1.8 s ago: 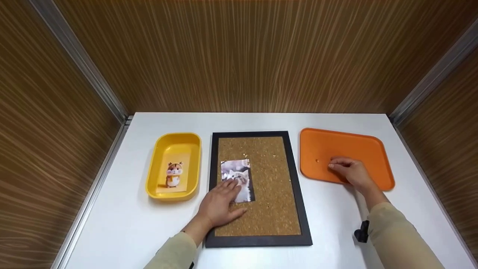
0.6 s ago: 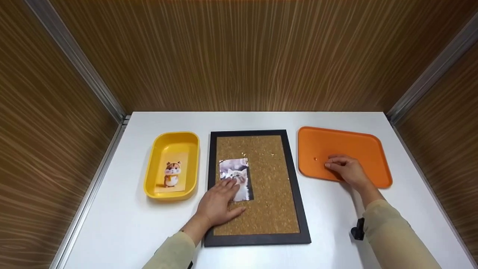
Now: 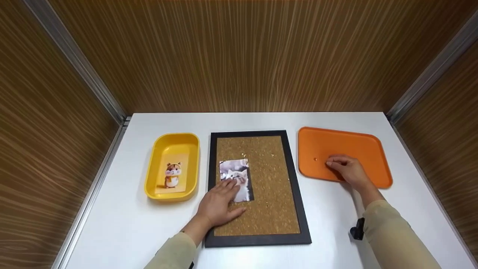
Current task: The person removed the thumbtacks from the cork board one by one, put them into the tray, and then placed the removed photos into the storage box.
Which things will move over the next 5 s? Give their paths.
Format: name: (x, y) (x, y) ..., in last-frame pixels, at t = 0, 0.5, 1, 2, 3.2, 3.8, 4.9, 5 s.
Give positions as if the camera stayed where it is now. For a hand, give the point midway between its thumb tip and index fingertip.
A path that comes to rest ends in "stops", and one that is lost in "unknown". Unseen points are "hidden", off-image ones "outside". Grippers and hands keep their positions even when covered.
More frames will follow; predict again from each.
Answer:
right hand: (331, 160) (337, 146) (318, 137) (264, 149) (250, 162) stops

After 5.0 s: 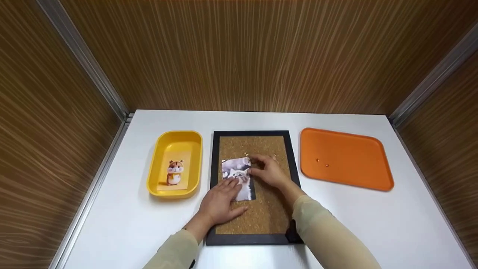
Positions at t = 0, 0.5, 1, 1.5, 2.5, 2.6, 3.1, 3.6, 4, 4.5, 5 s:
kitten photo: (239, 179) (238, 178) (238, 178) (238, 178) (237, 179) (237, 179) (238, 178) (241, 176) (241, 176) (242, 173) (241, 168)
right hand: (252, 161) (250, 162) (253, 170) (254, 178) (256, 187) (257, 187) (258, 185) (259, 183) (259, 182) (261, 179) (259, 175)

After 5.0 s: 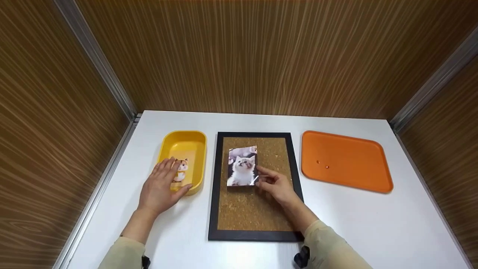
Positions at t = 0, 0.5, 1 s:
kitten photo: (243, 167) (236, 159) (226, 153)
left hand: (189, 172) (176, 175) (172, 179)
right hand: (261, 174) (256, 167) (247, 160)

